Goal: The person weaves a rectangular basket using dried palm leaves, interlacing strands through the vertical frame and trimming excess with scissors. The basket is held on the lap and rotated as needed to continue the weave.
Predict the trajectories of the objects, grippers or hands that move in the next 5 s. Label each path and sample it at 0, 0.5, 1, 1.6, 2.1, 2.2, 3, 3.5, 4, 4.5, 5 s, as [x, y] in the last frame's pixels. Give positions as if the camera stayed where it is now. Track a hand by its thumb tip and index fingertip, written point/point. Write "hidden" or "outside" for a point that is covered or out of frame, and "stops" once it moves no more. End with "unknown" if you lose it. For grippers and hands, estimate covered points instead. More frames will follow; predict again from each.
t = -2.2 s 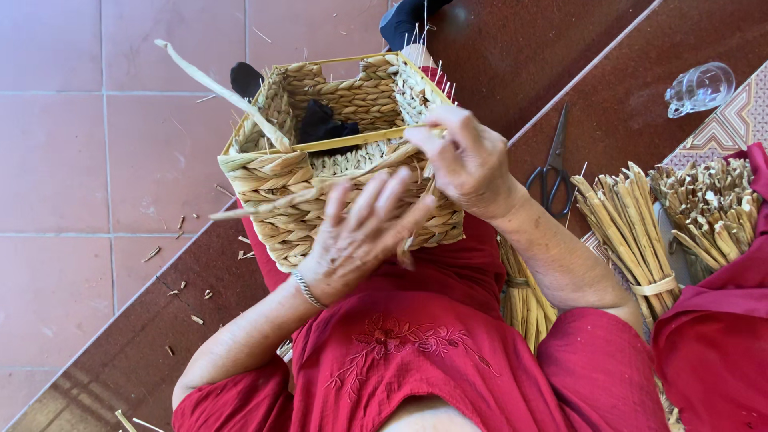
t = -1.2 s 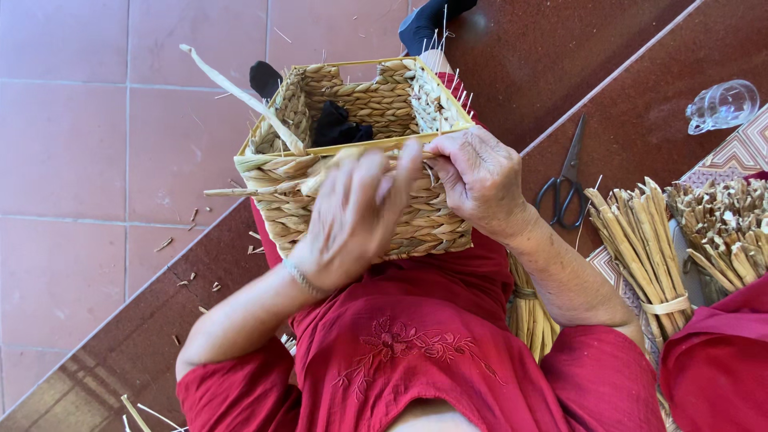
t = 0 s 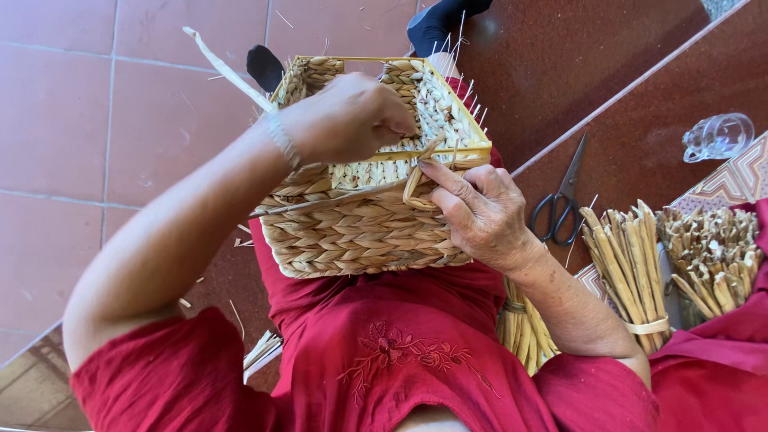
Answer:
pale dried leaf strand: [330, 199] [330, 199] [330, 199] [330, 199] [330, 199] [330, 199] [428, 193] [440, 170] [432, 180] [426, 169] [439, 172]
short dried leaf strand: [416, 174] [426, 184] [424, 171] [409, 164] [398, 174] [407, 178] hidden hidden hidden hidden hidden
left hand: [397, 141]/[413, 138] [423, 165]/[432, 168] [352, 143]/[366, 118] [402, 157]/[406, 155] [368, 172]/[367, 182] [365, 183]/[361, 186] [413, 233]/[394, 226] [426, 206]/[409, 182] [389, 211]/[397, 193] [386, 177]/[386, 169] [377, 192]/[379, 181]
right hand: [441, 200]/[441, 195] [438, 198]/[451, 194] [448, 184]/[461, 152] [446, 172]/[450, 159] [461, 179]/[460, 151] [466, 178]/[460, 152] [456, 207]/[449, 212] [449, 184]/[483, 191] [462, 195]/[492, 200] [457, 194]/[487, 202] [454, 196]/[480, 201]

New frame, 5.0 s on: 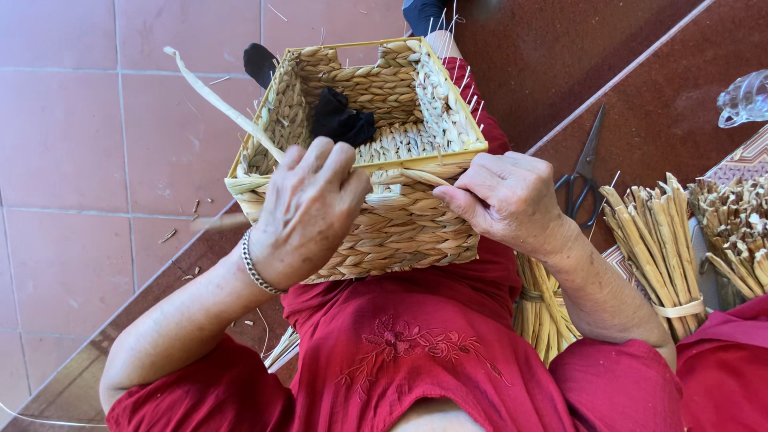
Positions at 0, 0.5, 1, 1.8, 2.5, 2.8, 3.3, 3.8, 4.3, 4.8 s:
woven rectangular basket: [360, 162] [370, 161] [373, 162] [363, 168] [364, 166] [372, 173] [367, 195] [357, 192] [328, 183] [352, 186]
pale dried leaf strand: [402, 176] [426, 183] [482, 109] [480, 118] [492, 101] [491, 93] [424, 133] [394, 210] [310, 209] [338, 209]
long tan dried leaf strand: hidden hidden hidden hidden hidden hidden [646, 291] [646, 291] [646, 291] [629, 272]
left hand: [357, 196]/[356, 185] [400, 165]/[424, 139] [434, 154]/[443, 135] [430, 148]/[446, 126] [408, 160]/[393, 159] [352, 149]/[363, 146] [299, 174]/[304, 151] [274, 152]/[274, 154] [264, 154]/[267, 154] [303, 153]/[305, 155]
right hand: [436, 193]/[465, 196] [435, 206]/[464, 204] [438, 198]/[438, 173] [436, 189]/[443, 173] [432, 185]/[434, 171] [387, 191]/[397, 187] [345, 207]/[355, 203] [330, 228]/[337, 221] [529, 253]/[532, 254] [581, 275]/[585, 276]

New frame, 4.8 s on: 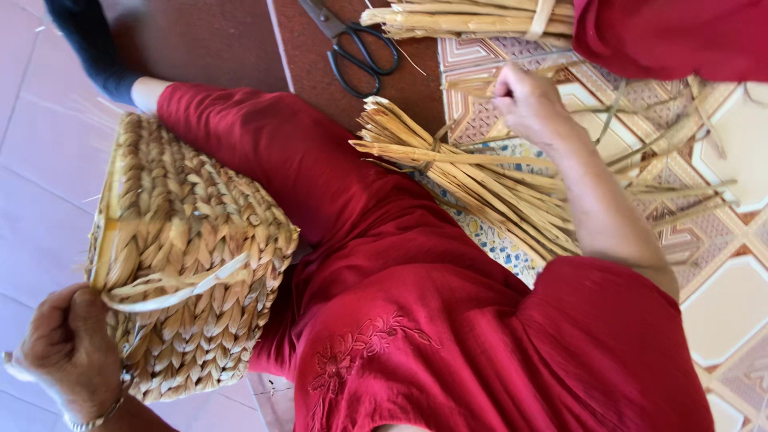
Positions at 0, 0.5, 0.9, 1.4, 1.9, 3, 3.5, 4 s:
woven rectangular basket: [186, 254] [52, 269] [5, 337] [20, 342] [11, 344] [69, 301] [85, 304] [24, 342]
pale dried leaf strand: [180, 294] [217, 181] [217, 181] [155, 227] [62, 304] [130, 286] [138, 304] [138, 304]
long tan dried leaf strand: [492, 84] [111, 247] outside outside outside outside outside outside
left hand: [84, 297]/[93, 292] [41, 253]/outside [114, 282]/[51, 289] [57, 276]/[17, 282] [124, 339]/[73, 319] [112, 295]/[79, 284] [93, 295]/[48, 304] [14, 280]/outside
right hand: [491, 102]/[495, 99] [337, 112]/[340, 84] [118, 206]/[36, 190] [129, 236]/[66, 241] [118, 331]/[2, 321] [108, 258]/[95, 244] [103, 210]/[103, 205] outside

